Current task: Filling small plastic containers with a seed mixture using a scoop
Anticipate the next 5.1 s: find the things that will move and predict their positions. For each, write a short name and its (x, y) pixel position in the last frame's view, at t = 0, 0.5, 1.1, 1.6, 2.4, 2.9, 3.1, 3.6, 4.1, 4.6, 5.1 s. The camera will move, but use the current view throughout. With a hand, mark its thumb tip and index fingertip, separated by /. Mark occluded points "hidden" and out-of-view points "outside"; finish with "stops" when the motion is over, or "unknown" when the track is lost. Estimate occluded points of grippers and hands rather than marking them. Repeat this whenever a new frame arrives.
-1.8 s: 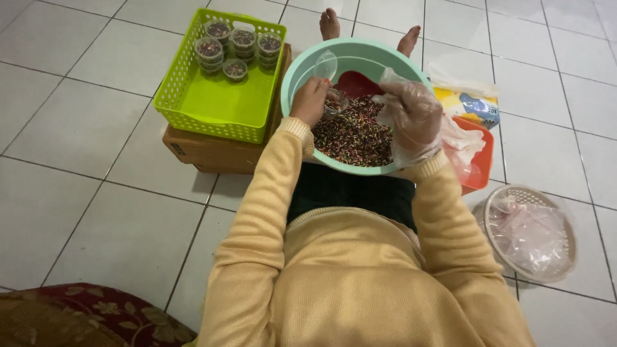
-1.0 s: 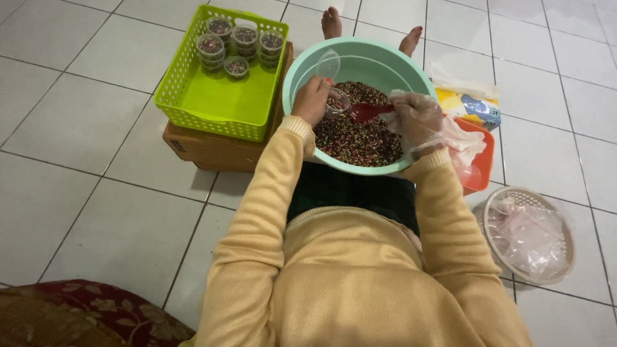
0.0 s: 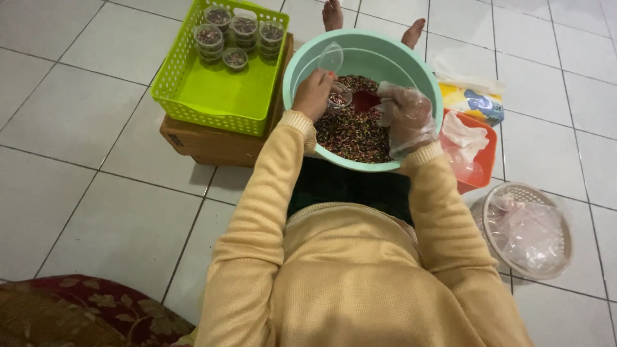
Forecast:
dark red plastic scoop: (365, 101) (375, 94) (369, 91) (368, 103) (367, 77) (364, 101) (366, 103) (371, 84) (366, 89) (363, 107) (374, 83)
right hand: (383, 102)/(376, 91) (401, 87)/(394, 82) (384, 92)/(380, 84) (393, 94)/(384, 90) (402, 79)/(396, 75) (374, 103)/(367, 94) (380, 97)/(375, 91) (405, 84)/(397, 77) (381, 101)/(381, 88) (380, 98)/(374, 92) (407, 88)/(400, 83)

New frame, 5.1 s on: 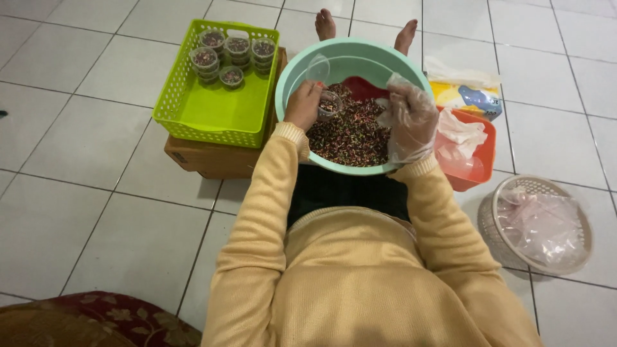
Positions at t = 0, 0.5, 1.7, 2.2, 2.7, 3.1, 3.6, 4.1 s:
dark red plastic scoop: (362, 89) (358, 98) (354, 89) (366, 110) (366, 116) (366, 101) (359, 94) (361, 114)
right hand: (395, 90)/(388, 86) (377, 102)/(372, 94) (394, 93)/(383, 89) (382, 105)/(383, 96) (388, 104)/(379, 102) (401, 92)/(391, 88) (381, 100)/(376, 92) (383, 101)/(376, 99)

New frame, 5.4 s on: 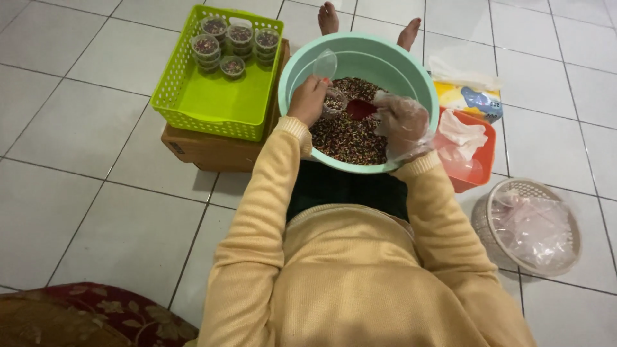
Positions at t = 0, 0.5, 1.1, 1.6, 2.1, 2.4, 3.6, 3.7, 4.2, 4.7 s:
dark red plastic scoop: (361, 109) (363, 113) (359, 86) (371, 105) (366, 111) (375, 90) (373, 92) (370, 83) (372, 100) (366, 113)
right hand: (379, 113)/(372, 107) (382, 104)/(375, 99) (395, 90)/(383, 88) (384, 102)/(385, 96) (399, 96)/(392, 94) (407, 83)/(397, 81) (401, 81)/(394, 80) (397, 79)/(389, 77) (390, 104)/(386, 96) (389, 101)/(383, 97)

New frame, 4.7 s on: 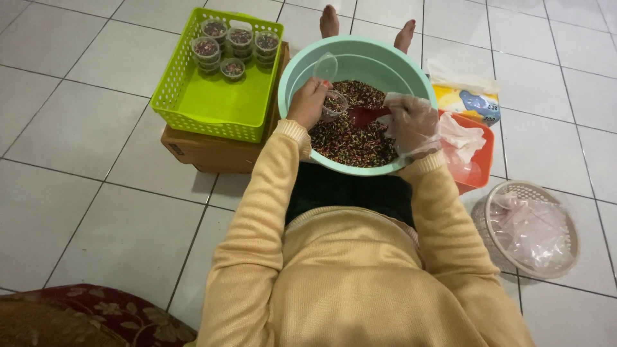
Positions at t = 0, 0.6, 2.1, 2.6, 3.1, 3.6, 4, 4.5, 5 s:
dark red plastic scoop: (365, 116) (359, 90) (355, 89) (361, 111) (364, 106) (358, 81) (363, 111) stops
right hand: (388, 104)/(382, 100) (391, 92)/(379, 88) (388, 93)/(379, 90) (373, 106)/(369, 101) (384, 102)/(378, 95) (390, 93)/(384, 84) (377, 107)/(373, 99) (387, 102)/(380, 97) (390, 105)/(382, 100)

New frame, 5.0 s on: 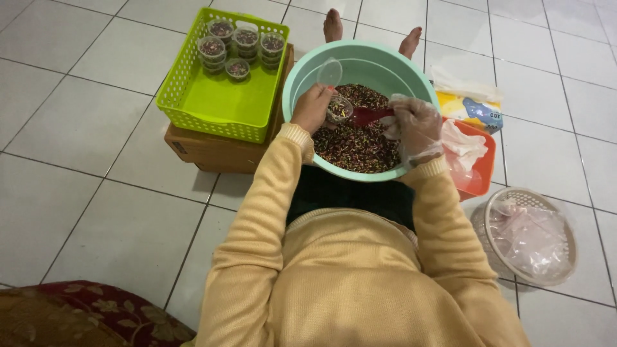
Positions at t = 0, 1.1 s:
right hand: (395, 109)/(388, 103) (379, 107)/(373, 103)

